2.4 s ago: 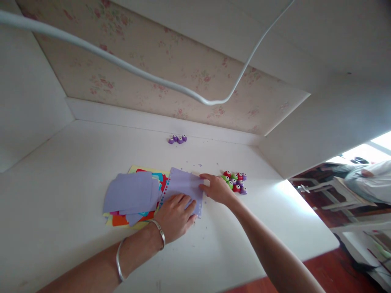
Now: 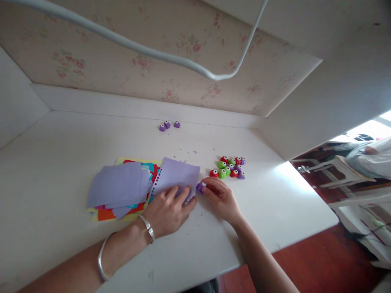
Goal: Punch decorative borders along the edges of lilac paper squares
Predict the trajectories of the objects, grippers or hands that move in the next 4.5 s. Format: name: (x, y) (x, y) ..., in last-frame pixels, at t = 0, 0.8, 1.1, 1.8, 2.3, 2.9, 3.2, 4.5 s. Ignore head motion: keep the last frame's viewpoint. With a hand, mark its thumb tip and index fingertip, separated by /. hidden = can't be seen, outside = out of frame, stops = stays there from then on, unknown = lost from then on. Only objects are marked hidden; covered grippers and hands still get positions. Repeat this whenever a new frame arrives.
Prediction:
left hand: (185, 208)/(194, 200) (183, 202)/(193, 192) (184, 202)/(194, 193) (184, 201)/(194, 193) (184, 201)/(194, 192) (185, 202)/(194, 193) (185, 202)/(195, 193) (187, 205)/(196, 196)

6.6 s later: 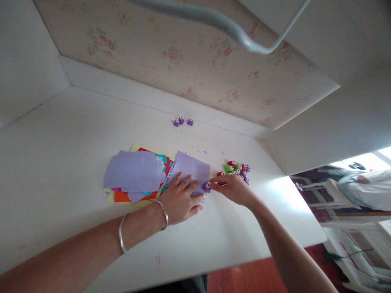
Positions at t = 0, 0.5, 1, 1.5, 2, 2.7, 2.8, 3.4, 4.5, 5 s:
purple craft punch: (206, 187) (206, 187) (206, 186) (206, 186) (206, 186) (206, 186) (207, 188) (217, 187) (226, 175) hidden
left hand: (202, 207)/(204, 196) (202, 207)/(204, 197) (202, 207)/(204, 197) (202, 206)/(204, 197) (202, 206)/(204, 197) (201, 205)/(204, 197) (201, 206)/(204, 197) (201, 205)/(203, 195) (199, 201)/(201, 188) (198, 201)/(201, 187)
right hand: (211, 184)/(208, 185) (208, 186)/(208, 187) (208, 186)/(211, 189) (209, 186)/(212, 188) (209, 186)/(213, 188) (209, 186)/(211, 189) (210, 186)/(212, 190) (221, 184)/(218, 185) (229, 178)/(223, 170) (217, 160)/(212, 160)

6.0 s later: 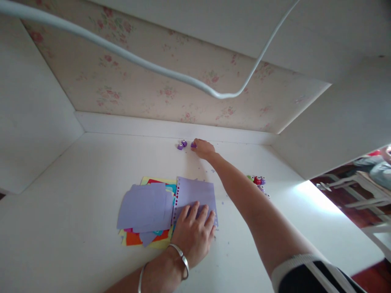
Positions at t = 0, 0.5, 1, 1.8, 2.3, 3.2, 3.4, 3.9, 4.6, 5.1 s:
purple craft punch: (194, 146) (199, 154) (228, 205) (223, 207) (223, 206) (219, 207) stops
right hand: (193, 147)/(194, 144) (199, 155)/(195, 150) (231, 211)/(228, 202) (226, 212)/(223, 203) stops

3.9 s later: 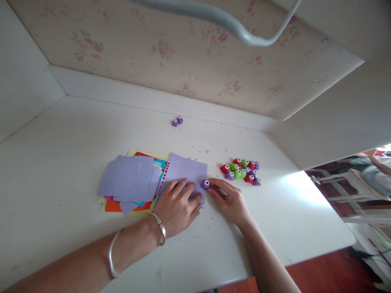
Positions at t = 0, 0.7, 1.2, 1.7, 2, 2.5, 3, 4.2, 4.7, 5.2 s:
right hand: (211, 189)/(207, 182) (211, 190)/(208, 182) (210, 190)/(208, 181) (211, 180)/(208, 179) (208, 183)/(205, 186) (207, 185)/(209, 185) (205, 186)/(211, 186) (205, 186)/(213, 186) (206, 186)/(211, 186) (207, 194)/(206, 184)

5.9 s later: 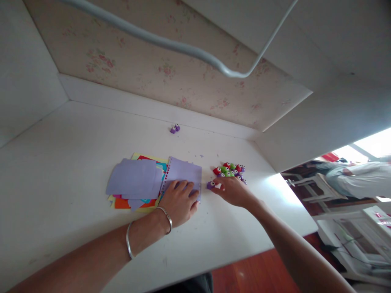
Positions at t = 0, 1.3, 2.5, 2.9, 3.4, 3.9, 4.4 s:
purple craft punch: (211, 186) (216, 163) stops
purple craft punch: (173, 130) (173, 130) (195, 137) (226, 175) (207, 178) (203, 179) (204, 178)
left hand: (198, 202)/(199, 194) (199, 202)/(199, 194) (193, 200)/(201, 192) (192, 196)/(200, 190) (183, 198)/(195, 193) stops
right hand: (212, 187)/(212, 186) (220, 166)/(218, 164) (195, 141)/(192, 136) (222, 178)/(222, 170) (208, 182)/(204, 173) stops

